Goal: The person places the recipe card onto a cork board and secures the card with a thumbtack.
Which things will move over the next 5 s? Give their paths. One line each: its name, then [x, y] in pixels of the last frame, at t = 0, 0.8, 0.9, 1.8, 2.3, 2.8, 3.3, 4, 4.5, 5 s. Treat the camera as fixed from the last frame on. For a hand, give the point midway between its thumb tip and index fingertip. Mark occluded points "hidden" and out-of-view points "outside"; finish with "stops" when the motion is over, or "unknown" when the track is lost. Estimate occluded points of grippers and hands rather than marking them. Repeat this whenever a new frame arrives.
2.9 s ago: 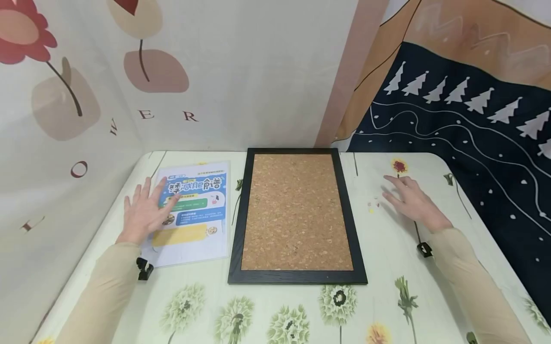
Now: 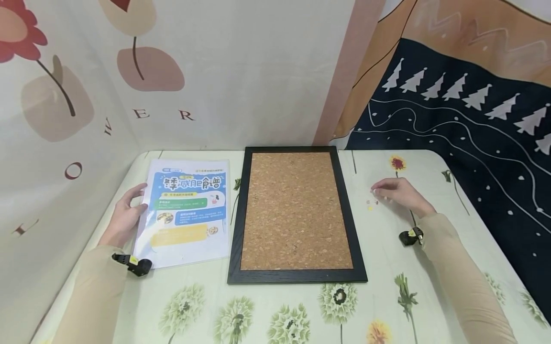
laminated recipe card: [185, 210] [183, 205] [183, 204] [184, 190] [181, 183] [180, 180] [198, 180] [223, 186] [238, 192] [257, 199]
pale thumbtack: [371, 190] [370, 185] [370, 185] [360, 171] [352, 161] [342, 156] [334, 155] [316, 152] [311, 152] [309, 151]
left hand: [137, 194] [134, 186] [133, 185] [133, 170] [128, 165] [126, 161] [146, 163] [175, 169] [191, 175] [213, 179]
right hand: [367, 190] [366, 184] [365, 183] [355, 170] [347, 161] [337, 156] [329, 154] [310, 151] [306, 151] [303, 149]

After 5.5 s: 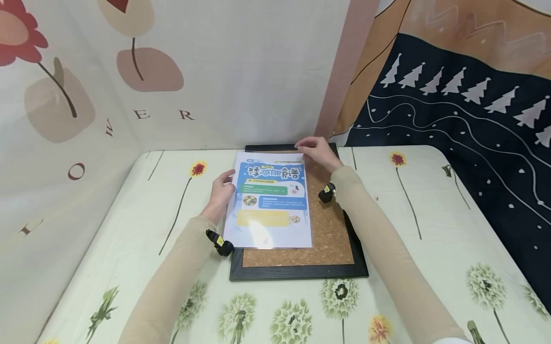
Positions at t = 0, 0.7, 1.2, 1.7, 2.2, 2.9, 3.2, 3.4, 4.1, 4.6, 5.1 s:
laminated recipe card: [269, 197] [279, 197] [289, 200] stops
pale thumbtack: [296, 147] [292, 152] [292, 153] [290, 153] stops
left hand: [225, 180] [235, 179] [245, 181] [246, 184] [251, 189] [258, 193] stops
right hand: [290, 147] [285, 152] [286, 152] [283, 153] stops

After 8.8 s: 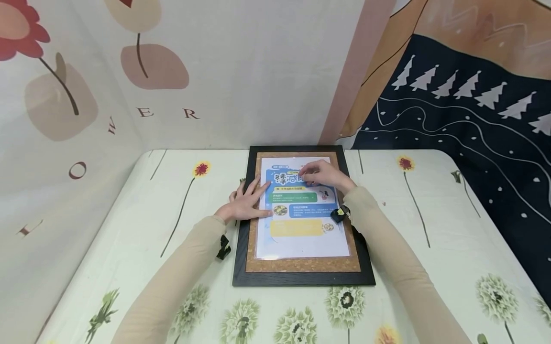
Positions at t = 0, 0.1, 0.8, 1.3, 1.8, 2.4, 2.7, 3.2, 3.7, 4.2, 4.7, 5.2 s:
right hand: [293, 176] [293, 178] [306, 183] [315, 188] [324, 191] [340, 192] [350, 193] [363, 195] [377, 195] [378, 202] [378, 204] [380, 197]

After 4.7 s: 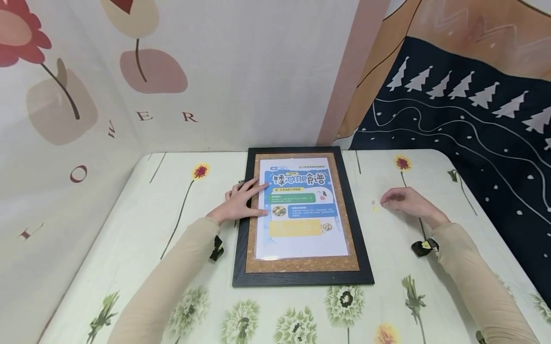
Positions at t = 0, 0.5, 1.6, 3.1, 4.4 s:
pink thumbtack: [381, 204] [381, 200] [352, 184] [319, 175] [284, 183]
right hand: [375, 203] [378, 197] [347, 185] [313, 176] [276, 184]

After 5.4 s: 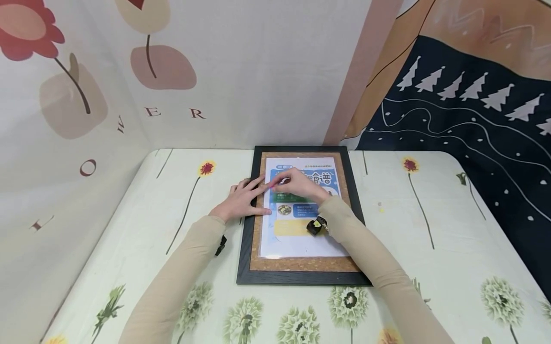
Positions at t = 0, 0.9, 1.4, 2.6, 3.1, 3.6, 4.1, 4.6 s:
right hand: [263, 188] [257, 197] stops

